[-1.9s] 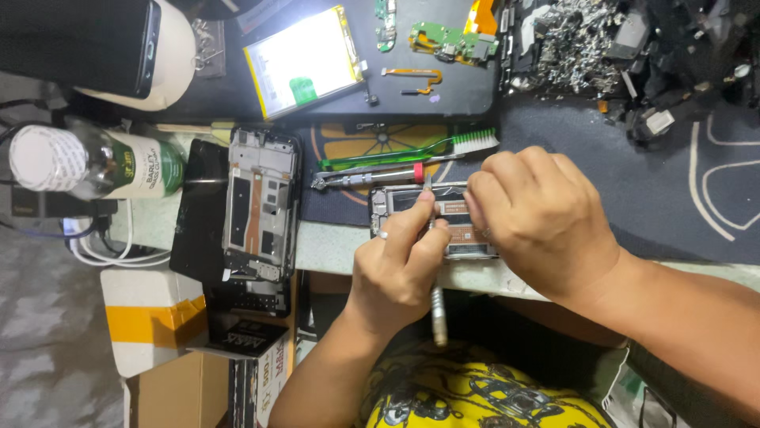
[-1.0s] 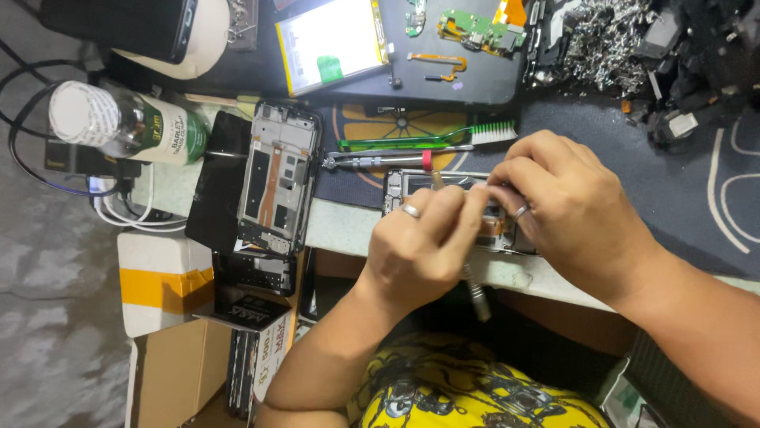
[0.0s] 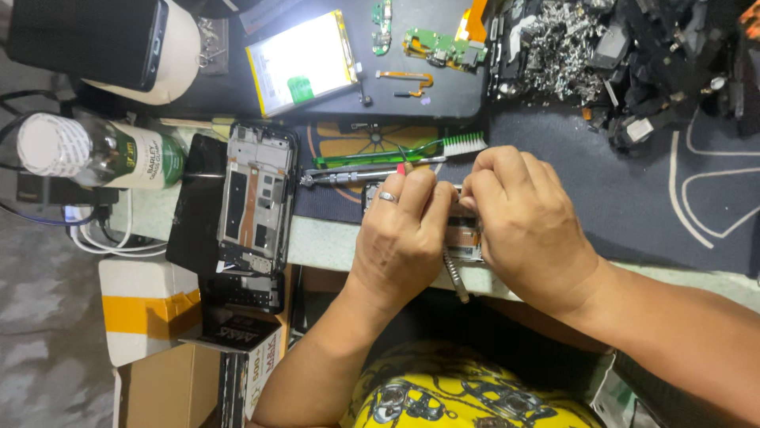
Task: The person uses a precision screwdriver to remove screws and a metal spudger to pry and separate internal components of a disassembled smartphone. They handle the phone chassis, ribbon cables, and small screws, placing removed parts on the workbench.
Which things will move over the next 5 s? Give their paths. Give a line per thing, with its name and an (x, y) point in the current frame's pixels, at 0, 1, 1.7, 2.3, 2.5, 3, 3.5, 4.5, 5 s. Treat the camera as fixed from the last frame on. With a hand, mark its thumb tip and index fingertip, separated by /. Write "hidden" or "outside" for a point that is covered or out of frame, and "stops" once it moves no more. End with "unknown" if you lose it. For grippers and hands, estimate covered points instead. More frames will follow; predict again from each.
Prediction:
metal precision knife: (437, 234) (431, 233) (401, 246) (414, 251) (427, 253) stops
left hand: (444, 206)/(447, 188) (449, 228)/(448, 211) (415, 213)/(435, 189) (439, 225)/(442, 210) (443, 235)/(448, 216) stops
right hand: (474, 202)/(474, 190) (519, 221)/(481, 214) (505, 206)/(507, 189) (515, 206)/(503, 189) (513, 218)/(503, 196) (515, 215)/(503, 199) (507, 226)/(500, 199) stops

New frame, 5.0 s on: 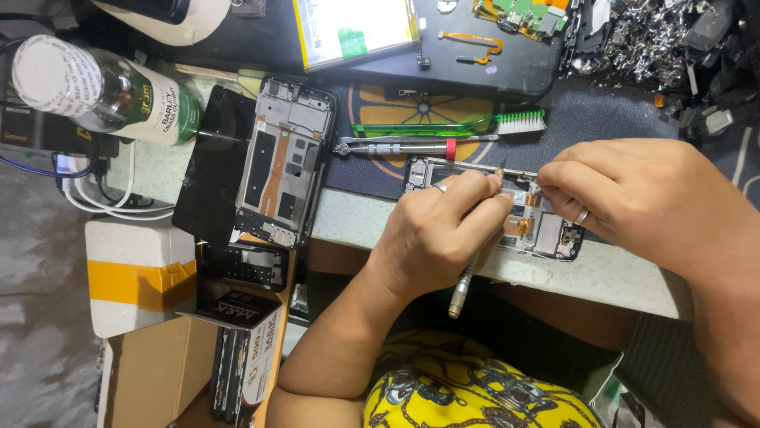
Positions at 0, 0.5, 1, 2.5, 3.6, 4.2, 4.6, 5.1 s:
metal precision knife: (479, 238) (480, 239) (478, 240) (485, 253) stops
open phone chassis with copper ribbon cables: (494, 208) (496, 208) (496, 208) (498, 206) (499, 204) (504, 206) (508, 206) (511, 203)
left hand: (499, 216)/(507, 195) (499, 218)/(508, 196) (498, 214)/(507, 195) (506, 231)/(521, 213) (507, 224)/(515, 208) (505, 226)/(518, 208) (506, 227)/(523, 207) (509, 223)/(526, 205)
right hand: (555, 206)/(556, 186) (553, 202)/(538, 165) (571, 196)/(541, 171) (570, 205)/(539, 175) (553, 194)/(542, 166) (555, 178)/(561, 160) (570, 196)/(545, 176) (552, 189)/(541, 169)

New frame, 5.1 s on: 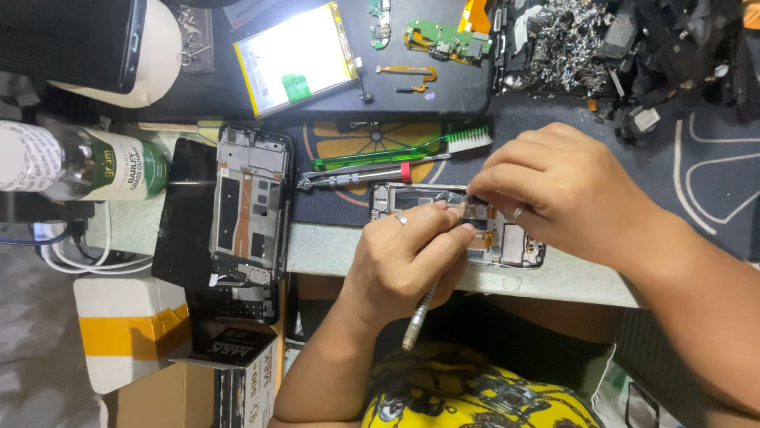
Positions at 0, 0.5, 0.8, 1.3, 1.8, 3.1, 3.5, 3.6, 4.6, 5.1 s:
metal precision knife: (438, 270) (440, 272) (437, 289) (408, 284) (430, 243) (432, 243) (431, 244) (431, 244) (435, 286) (439, 284)
open phone chassis with copper ribbon cables: (458, 224) (458, 217) (460, 208) (473, 197) (478, 199) (485, 202) (487, 201) stops
left hand: (458, 243)/(467, 226) (460, 241)/(469, 226) (467, 257)/(475, 247) (455, 260)/(457, 255) (459, 207)/(457, 188) (445, 219)/(460, 193) (443, 222)/(459, 193) (442, 225)/(458, 194) (459, 241)/(474, 237) (449, 248)/(473, 232)
right hand: (498, 204)/(483, 188) (490, 190)/(492, 169) (501, 188)/(526, 166) (511, 211)/(517, 221) (509, 208)/(529, 214) (503, 210)/(503, 199) (505, 214)/(496, 196) (505, 212)/(497, 193) (518, 219)/(505, 193) (523, 215)/(510, 195)

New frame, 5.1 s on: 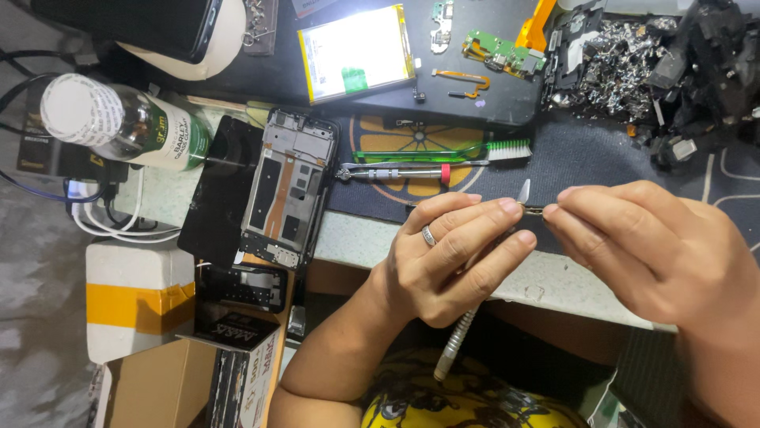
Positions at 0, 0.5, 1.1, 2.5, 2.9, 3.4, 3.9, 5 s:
metal precision knife: (484, 282) (483, 279) (485, 275) (479, 263) (478, 153) (493, 165) (496, 171) (507, 183)
open phone chassis with copper ribbon cables: (526, 212) (525, 211) (524, 208) (522, 193) (523, 186) stops
left hand: (496, 249)/(527, 234) (493, 242)/(524, 230) (496, 247)/(527, 232) (519, 215)/(539, 201) (558, 130)/(559, 107) (565, 145)/(557, 133) (557, 144)/(550, 131) (575, 160)/(573, 140)
right hand: (565, 225)/(558, 204) (579, 213)/(558, 197) (573, 233)/(553, 197) (637, 184)/(627, 166) (611, 129)/(592, 132) (574, 155)/(566, 145) (567, 174)/(560, 148) (584, 162)/(570, 151)

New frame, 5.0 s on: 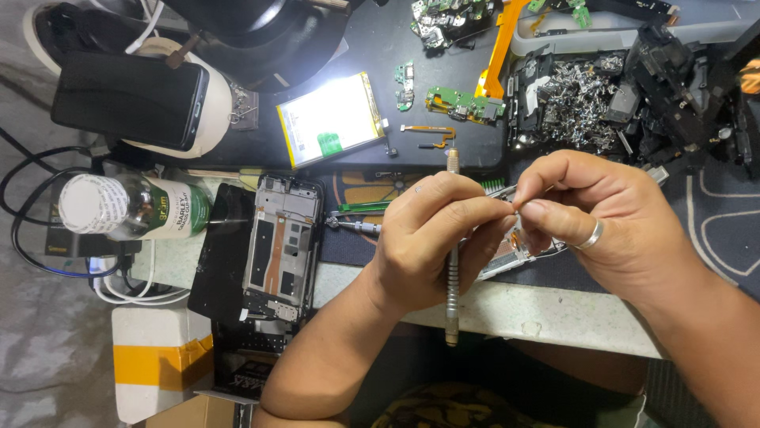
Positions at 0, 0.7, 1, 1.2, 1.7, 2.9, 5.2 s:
metal precision knife: (452, 243) (448, 241) (448, 240) (436, 236) (440, 239) (427, 247) (339, 254)
left hand: (511, 217)/(501, 202) (513, 220)/(501, 192) (511, 220)/(499, 204) (503, 220)/(490, 210) (504, 222)/(491, 206) (489, 227)/(479, 210) (378, 234)/(368, 212)
right hand: (534, 210)/(523, 199) (515, 227)/(509, 213) (509, 232)/(511, 215) (512, 229)/(511, 216) (506, 241)/(515, 223) (516, 247)/(518, 231) (502, 82)/(471, 79)

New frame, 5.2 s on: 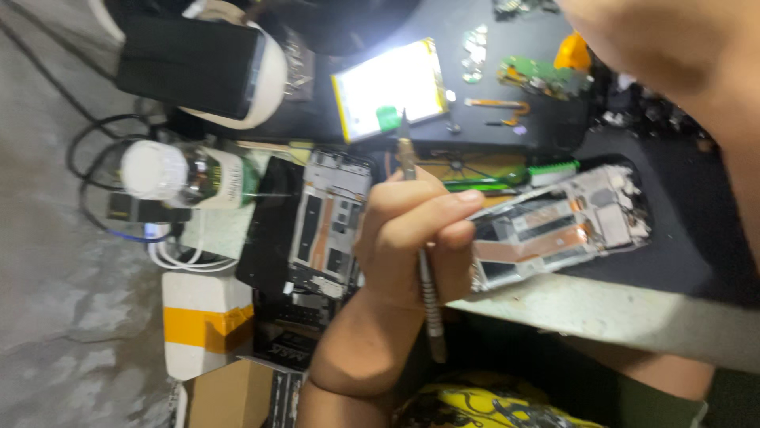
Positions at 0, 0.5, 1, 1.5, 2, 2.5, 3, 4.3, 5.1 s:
metal precision knife: (420, 240) (443, 242) (442, 244) (480, 250) (496, 257) (497, 242) (501, 241) (518, 228) (529, 243)
open phone chassis with copper ribbon cables: (546, 231) (546, 231) (542, 245) (542, 242) (613, 224) (600, 219) (611, 221) (639, 267) (647, 280)
left hand: (466, 221)/(457, 196) (460, 206)/(428, 193) (466, 195)/(471, 171) (529, 185)/(538, 188) (597, 274)/(577, 232) (574, 239)/(562, 225) (562, 241)/(543, 221) (576, 203)/(558, 192) (571, 234)/(574, 221)
right hand: (603, 50)/(563, 45) (743, 200)/(677, 175) (629, 273)/(622, 243) (615, 264)/(619, 251) (671, 243)/(674, 218) (668, 219)/(666, 200) (692, 228)/(710, 199) (607, 249)/(589, 198) (607, 225)/(590, 213)

